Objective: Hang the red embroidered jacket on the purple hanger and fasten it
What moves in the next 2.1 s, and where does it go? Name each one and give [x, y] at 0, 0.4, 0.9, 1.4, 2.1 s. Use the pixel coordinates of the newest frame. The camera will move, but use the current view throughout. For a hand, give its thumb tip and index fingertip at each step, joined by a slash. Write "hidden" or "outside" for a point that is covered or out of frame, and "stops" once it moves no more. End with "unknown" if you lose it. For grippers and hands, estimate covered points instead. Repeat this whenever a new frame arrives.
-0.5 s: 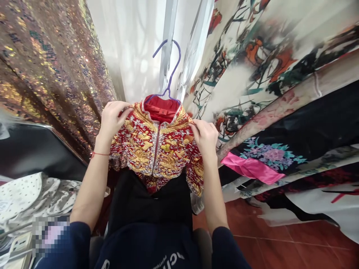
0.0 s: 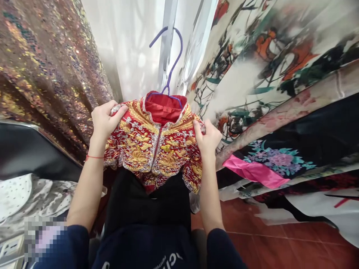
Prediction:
left hand: [125, 107]/[118, 114] [124, 114]/[114, 123] [128, 116]/[117, 125] [129, 116]/[118, 124] [130, 116]/[119, 123]
right hand: [195, 119]/[199, 130] [196, 123]/[202, 135] [171, 137]/[193, 124] [163, 135]/[186, 124] [160, 143]/[178, 129]

